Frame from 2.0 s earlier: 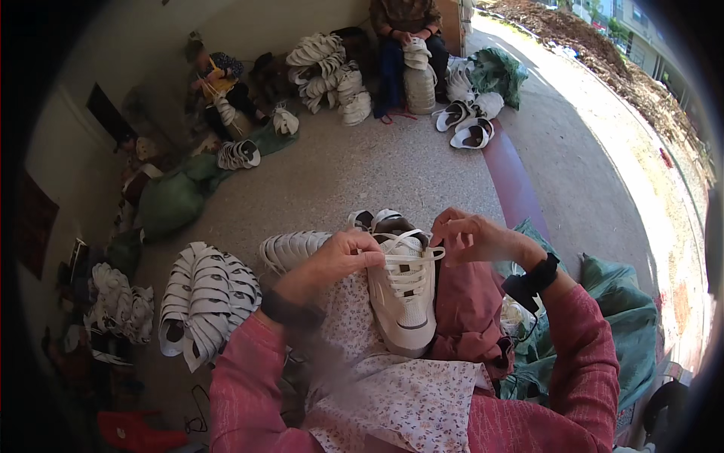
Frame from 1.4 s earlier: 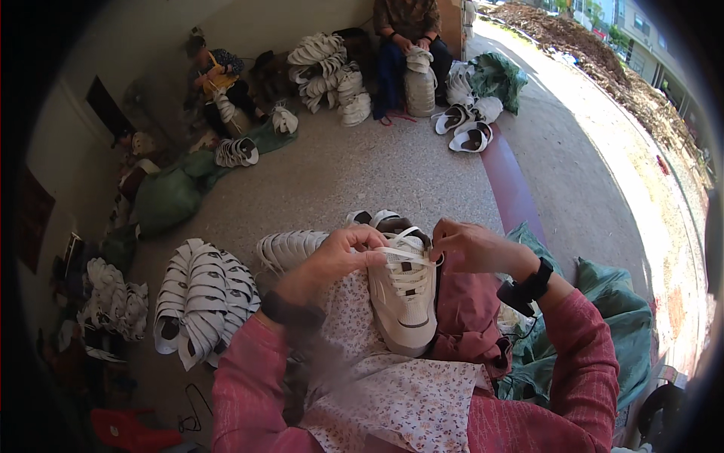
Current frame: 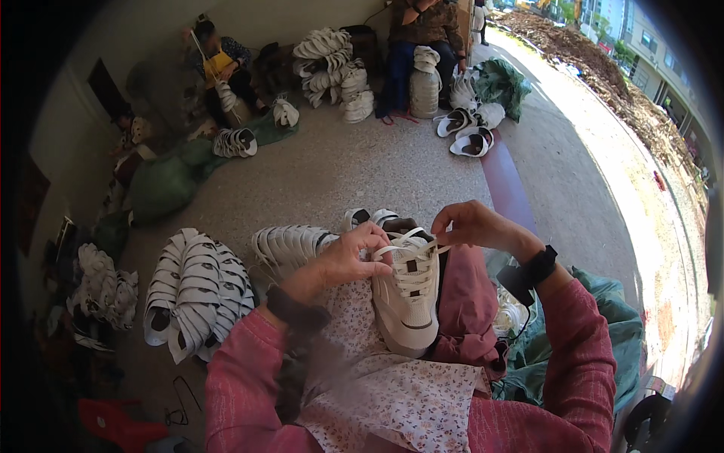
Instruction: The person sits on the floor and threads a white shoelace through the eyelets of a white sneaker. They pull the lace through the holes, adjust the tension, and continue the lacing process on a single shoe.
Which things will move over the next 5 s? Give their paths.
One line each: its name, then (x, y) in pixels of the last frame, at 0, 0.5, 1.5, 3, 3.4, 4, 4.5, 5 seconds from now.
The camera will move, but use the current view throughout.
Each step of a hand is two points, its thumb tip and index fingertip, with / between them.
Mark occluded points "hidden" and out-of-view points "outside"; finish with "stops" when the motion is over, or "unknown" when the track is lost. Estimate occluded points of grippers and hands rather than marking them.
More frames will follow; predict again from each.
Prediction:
laced white sneaker upper: (406, 291) (408, 293) (406, 292) (404, 293) (407, 297) (405, 289) (406, 290) (346, 257)
left hand: (389, 271)/(386, 262) (400, 271)/(397, 254) (394, 285)/(390, 270) (387, 293)/(384, 279) (389, 296)/(380, 284) (394, 244)/(392, 232) (407, 252)/(407, 247) (313, 224)/(317, 213)
right hand: (443, 241)/(439, 240) (431, 269)/(429, 263) (449, 259)/(446, 242) (443, 292)/(442, 278) (453, 266)/(450, 256) (457, 268)/(453, 236) (440, 290)/(430, 237) (426, 250)/(420, 252)

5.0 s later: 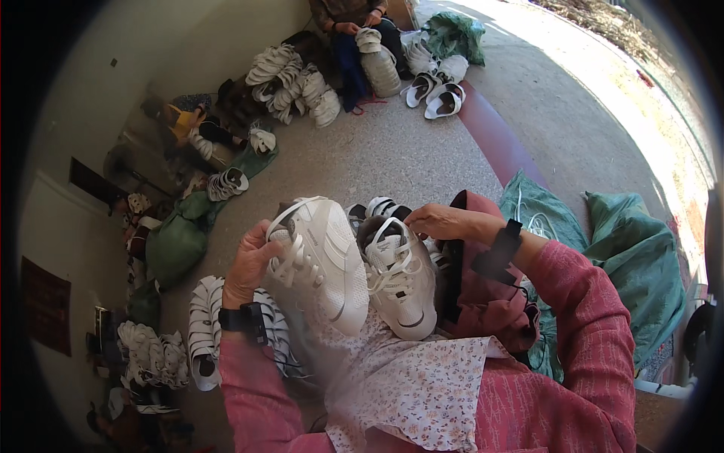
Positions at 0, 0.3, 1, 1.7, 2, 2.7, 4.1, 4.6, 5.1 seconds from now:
laced white sneaker upper: (322, 263) (397, 273) (319, 265) (293, 261) (283, 182) (396, 194) (384, 206) stops
second laced white sneaker upper: (400, 281) (416, 323) (343, 301) (326, 282) (325, 179) (420, 200) hidden hidden hidden
left hand: (281, 244)/(283, 232) (381, 249)/(386, 239) (279, 268)/(285, 239) (273, 260)/(274, 240) (250, 196)/(246, 169) (297, 285)/(293, 275) (294, 279)/(296, 279) (296, 274)/(297, 273) (400, 246)/(376, 218)
right hand: (406, 229)/(406, 232) (408, 201)/(413, 229) (421, 237)/(421, 249) (400, 250)/(403, 240) (361, 173)/(364, 158) (415, 191)/(415, 191) (409, 233)/(419, 234) (382, 223)/(383, 223) (384, 228)/(383, 222)

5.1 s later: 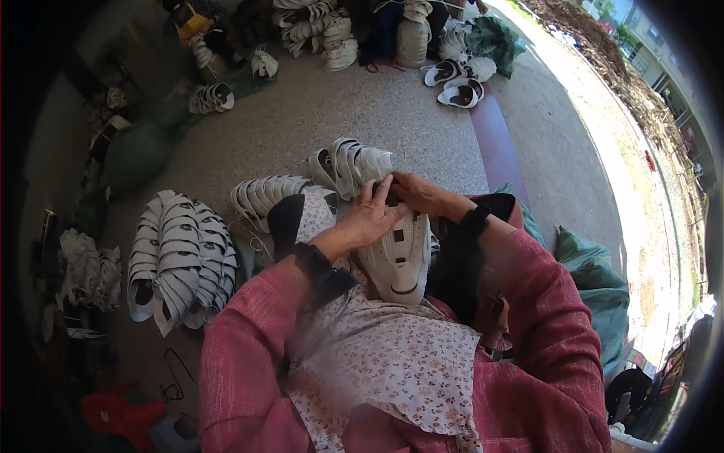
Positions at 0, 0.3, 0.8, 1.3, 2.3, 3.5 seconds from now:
dusty red jacket: (496, 311) (496, 311) (496, 311) (496, 311) (546, 262) (466, 256)
left hand: (405, 211)/(385, 175) (411, 204)/(395, 180) (402, 228)/(393, 193) (404, 216)/(394, 193) (421, 237)/(435, 203) (430, 324)/(435, 301)
right hand: (390, 188)/(388, 182) (399, 196)/(391, 191) (403, 196)/(405, 195) (526, 201)/(507, 194) (537, 259)/(527, 240) (577, 233)/(563, 217)

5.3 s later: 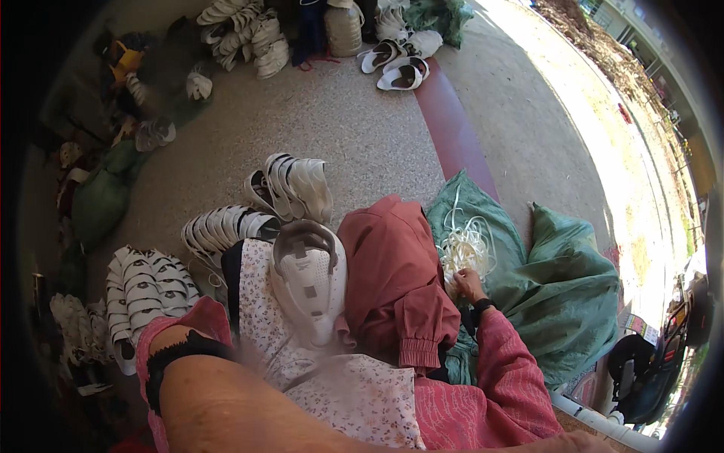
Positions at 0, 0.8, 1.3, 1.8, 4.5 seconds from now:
right hand: (454, 273)/(454, 275) (459, 280)/(463, 282) (484, 247)/(485, 248) unknown

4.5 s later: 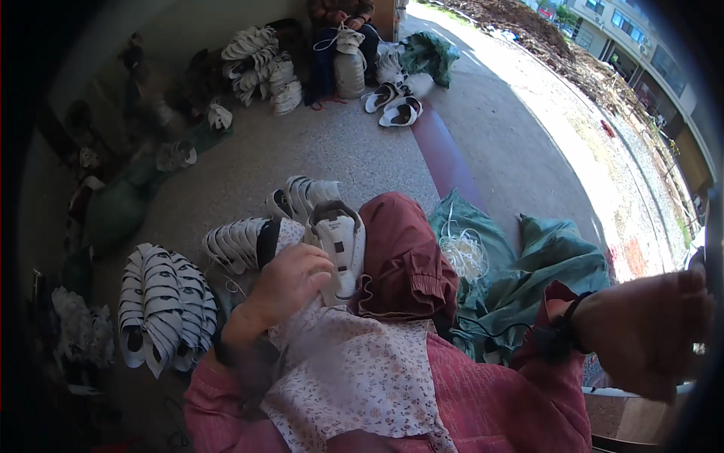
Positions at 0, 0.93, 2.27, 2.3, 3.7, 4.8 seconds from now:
white sneaker upper with dark tongue loops: (337, 249) (334, 254) (303, 274) stops
white shoelace: hidden (461, 263) (329, 236) (349, 266) (334, 311) (351, 299)
left hand: (326, 282)/(331, 268) (343, 229)/(337, 218) (325, 260)/(346, 243) (311, 259)/(331, 255) (168, 253)/(183, 248) (346, 237)/(338, 229)
right hand: (665, 335)/(679, 255) (451, 279)/(453, 285) (353, 208)/(346, 210) (361, 198)/(355, 200) (531, 187)/(528, 175) (345, 210)/(347, 212)

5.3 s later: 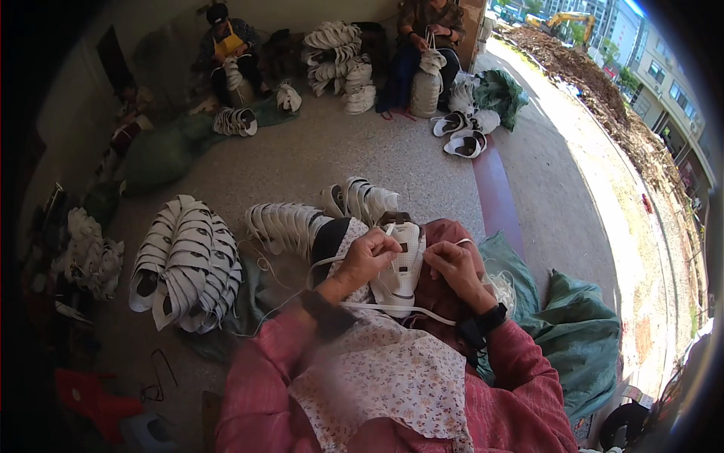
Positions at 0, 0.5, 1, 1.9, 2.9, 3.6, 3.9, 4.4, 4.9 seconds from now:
white shoelace: (396, 308) (390, 308) (389, 307) (393, 308) (403, 270) (395, 271) (402, 269) (407, 274) (406, 275)
left hand: (396, 256)/(397, 251) (391, 283)/(398, 268) (393, 285)/(396, 269) (381, 267)/(380, 265) (197, 250)/(197, 264) (174, 242)/(178, 236) (376, 259)/(382, 257) (403, 267)/(407, 263) (403, 270)/(409, 266)
right hand: (427, 253)/(426, 253) (414, 275)/(414, 271) (411, 274)/(410, 272) (425, 282)/(431, 276) (604, 313)/(602, 304) (556, 271)/(555, 263) (451, 248)/(450, 246) (419, 273)/(422, 275) (416, 270)/(419, 262)

